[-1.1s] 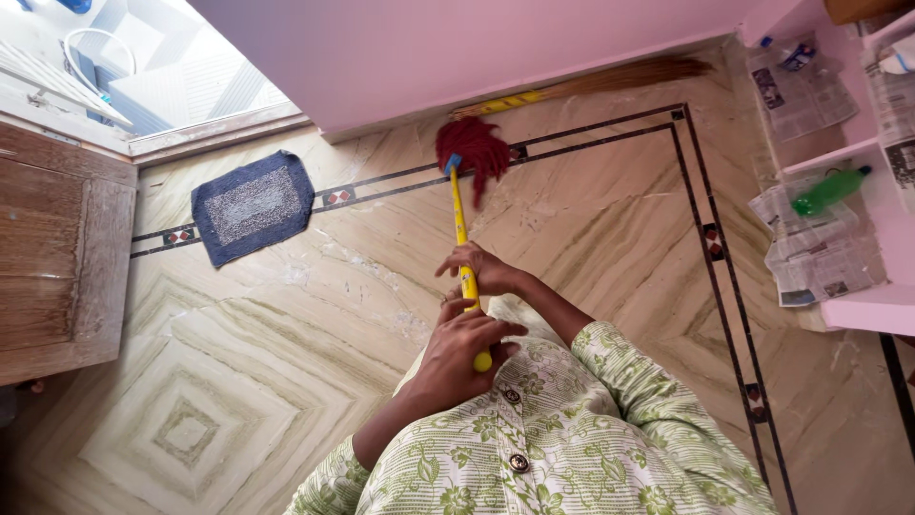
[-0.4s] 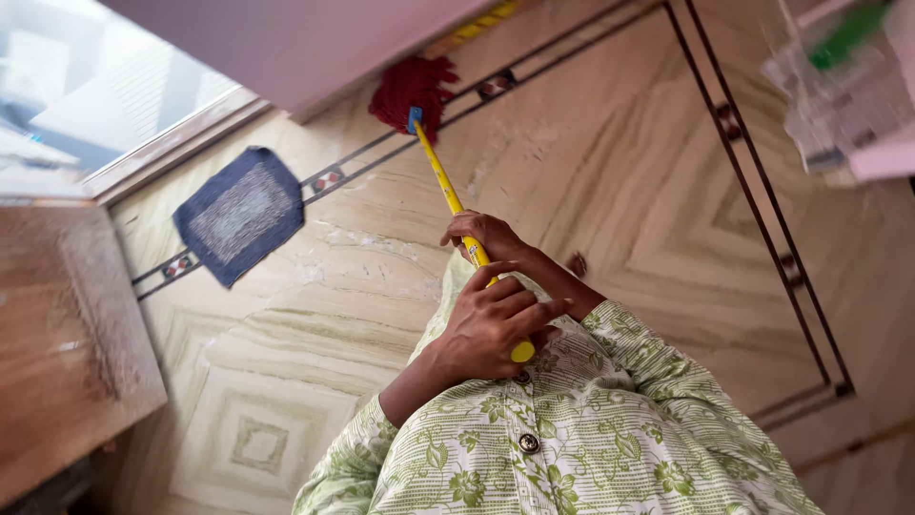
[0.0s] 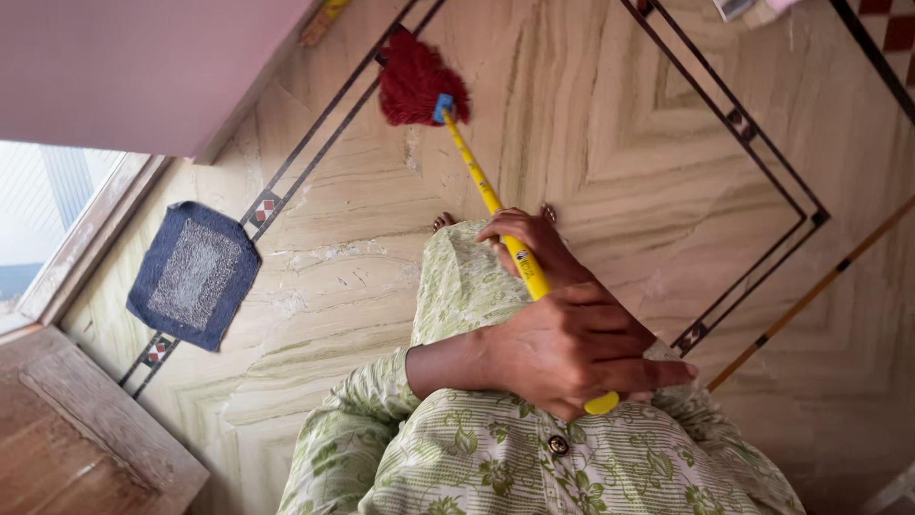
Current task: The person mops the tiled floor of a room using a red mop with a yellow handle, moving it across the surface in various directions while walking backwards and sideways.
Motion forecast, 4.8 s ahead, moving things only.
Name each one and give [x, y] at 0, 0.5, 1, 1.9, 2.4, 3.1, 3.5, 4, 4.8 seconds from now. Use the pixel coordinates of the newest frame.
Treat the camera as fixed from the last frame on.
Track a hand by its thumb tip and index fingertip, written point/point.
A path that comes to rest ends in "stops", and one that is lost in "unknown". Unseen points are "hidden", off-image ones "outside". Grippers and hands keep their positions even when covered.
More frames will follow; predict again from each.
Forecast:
red mop with yellow handle: [466, 153] [692, 264] [752, 416] [646, 412] [422, 372] [437, 445] outside outside [552, 457]
left hand: [630, 395]/[680, 371] [684, 473]/[722, 469] outside outside outside outside outside outside outside
right hand: [497, 248]/[483, 239] [633, 333]/[645, 314] [649, 403]/[658, 394] [547, 397]/[545, 386] [408, 399]/[400, 390] [413, 449]/[403, 439] outside/[509, 501] [555, 509]/[570, 495] [488, 443]/[494, 423]

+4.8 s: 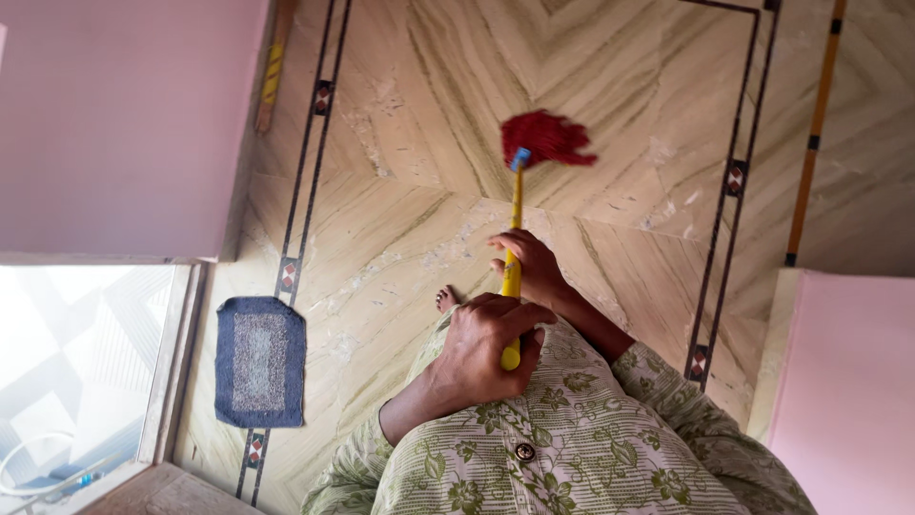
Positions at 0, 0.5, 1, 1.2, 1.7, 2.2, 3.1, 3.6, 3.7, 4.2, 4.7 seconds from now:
red mop with yellow handle: [518, 186] [321, 239] [397, 237] [470, 203] [682, 214] [744, 311] [377, 199] [337, 222] [364, 216] [612, 144] [812, 229]
left hand: [535, 338]/[550, 321] [481, 321]/[477, 298] [576, 341]/[598, 280] [618, 361]/[662, 315] [701, 377]/[709, 366] [704, 380]/[705, 374] [414, 319]/[417, 308] [480, 325]/[494, 305] [510, 321]/[528, 302] [681, 331]/[690, 305] [777, 257]/[764, 310]
right hand: [496, 265]/[490, 243] [408, 312]/[405, 299] [503, 262]/[477, 277] [517, 277]/[520, 264] [628, 284]/[629, 267] [641, 314]/[648, 298] [378, 299]/[371, 282] [406, 295]/[395, 289] [420, 278]/[414, 272] [583, 247]/[582, 220] [687, 269]/[689, 249]

